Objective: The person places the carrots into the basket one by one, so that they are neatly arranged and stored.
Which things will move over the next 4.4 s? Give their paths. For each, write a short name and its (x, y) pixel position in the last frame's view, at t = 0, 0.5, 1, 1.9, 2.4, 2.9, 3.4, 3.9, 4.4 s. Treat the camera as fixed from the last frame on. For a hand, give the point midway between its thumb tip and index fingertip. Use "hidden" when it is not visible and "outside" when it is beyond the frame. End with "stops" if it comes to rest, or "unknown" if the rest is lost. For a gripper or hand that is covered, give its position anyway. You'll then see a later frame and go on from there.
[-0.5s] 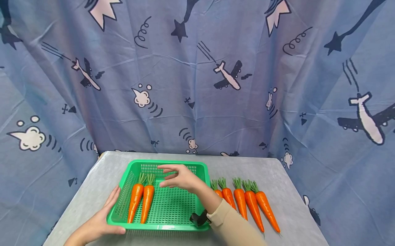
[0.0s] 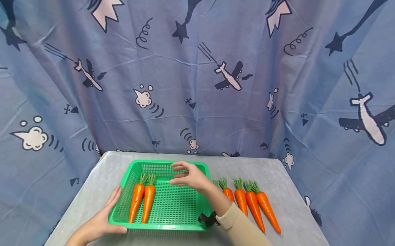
right hand: (177, 173) (188, 172) (197, 173) (216, 173) (224, 174) (237, 177) (250, 180) (261, 182) (266, 188)

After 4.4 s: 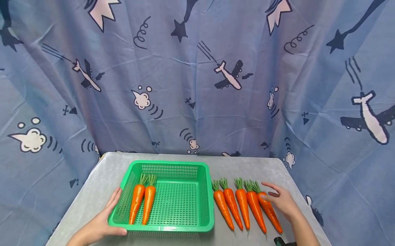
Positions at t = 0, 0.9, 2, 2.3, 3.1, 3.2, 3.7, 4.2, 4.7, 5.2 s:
orange carrot with green top: (268, 208) (268, 208) (263, 191) (260, 190) (243, 185) (241, 185) (232, 184) (223, 183) (216, 180) (209, 179)
right hand: (267, 188) (265, 195) (267, 179) (264, 177) (247, 173) (246, 172) (237, 172) (229, 171) (221, 169) (216, 167)

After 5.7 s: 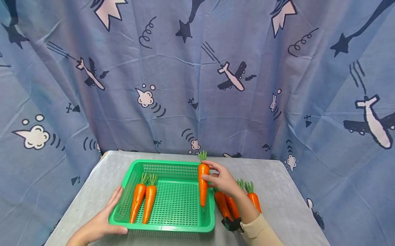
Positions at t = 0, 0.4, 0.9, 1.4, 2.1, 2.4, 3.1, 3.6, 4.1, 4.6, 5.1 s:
orange carrot with green top: (203, 180) (195, 180) (187, 181) (176, 182) (166, 191) (165, 194) (160, 199) stops
right hand: (208, 168) (200, 169) (191, 170) (180, 172) (170, 182) (169, 185) (165, 191) (165, 192) (165, 187) (164, 182) (168, 177)

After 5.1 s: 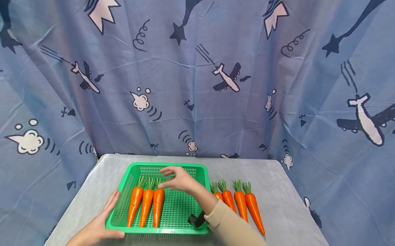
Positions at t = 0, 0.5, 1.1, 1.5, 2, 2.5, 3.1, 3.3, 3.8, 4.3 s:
right hand: (165, 179) (171, 177) (180, 175) (186, 174) (195, 173) (203, 171) (212, 171) (216, 171) (224, 174) (237, 178)

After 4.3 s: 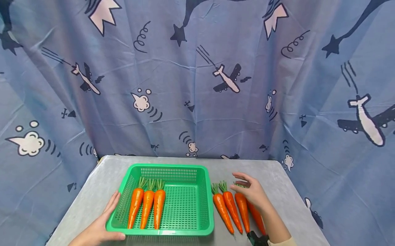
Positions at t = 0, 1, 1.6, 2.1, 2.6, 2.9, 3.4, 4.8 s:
orange carrot with green top: (255, 215) (255, 215) (252, 213) (252, 212) (251, 204) (246, 199) (235, 194) (197, 190)
right hand: (238, 178) (254, 192) (253, 197) (254, 198) (255, 188) (252, 181) (242, 176) (202, 174)

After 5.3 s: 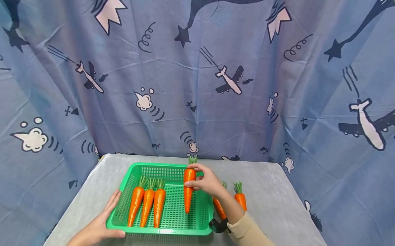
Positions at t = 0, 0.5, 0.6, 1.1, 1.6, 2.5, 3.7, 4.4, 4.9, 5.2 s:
orange carrot with green top: (189, 185) (180, 185) (178, 186) (173, 191) (172, 199) (170, 205) stops
right hand: (193, 175) (184, 176) (182, 177) (176, 182) (175, 191) (174, 197) (176, 183) (198, 169) (215, 169) (223, 171)

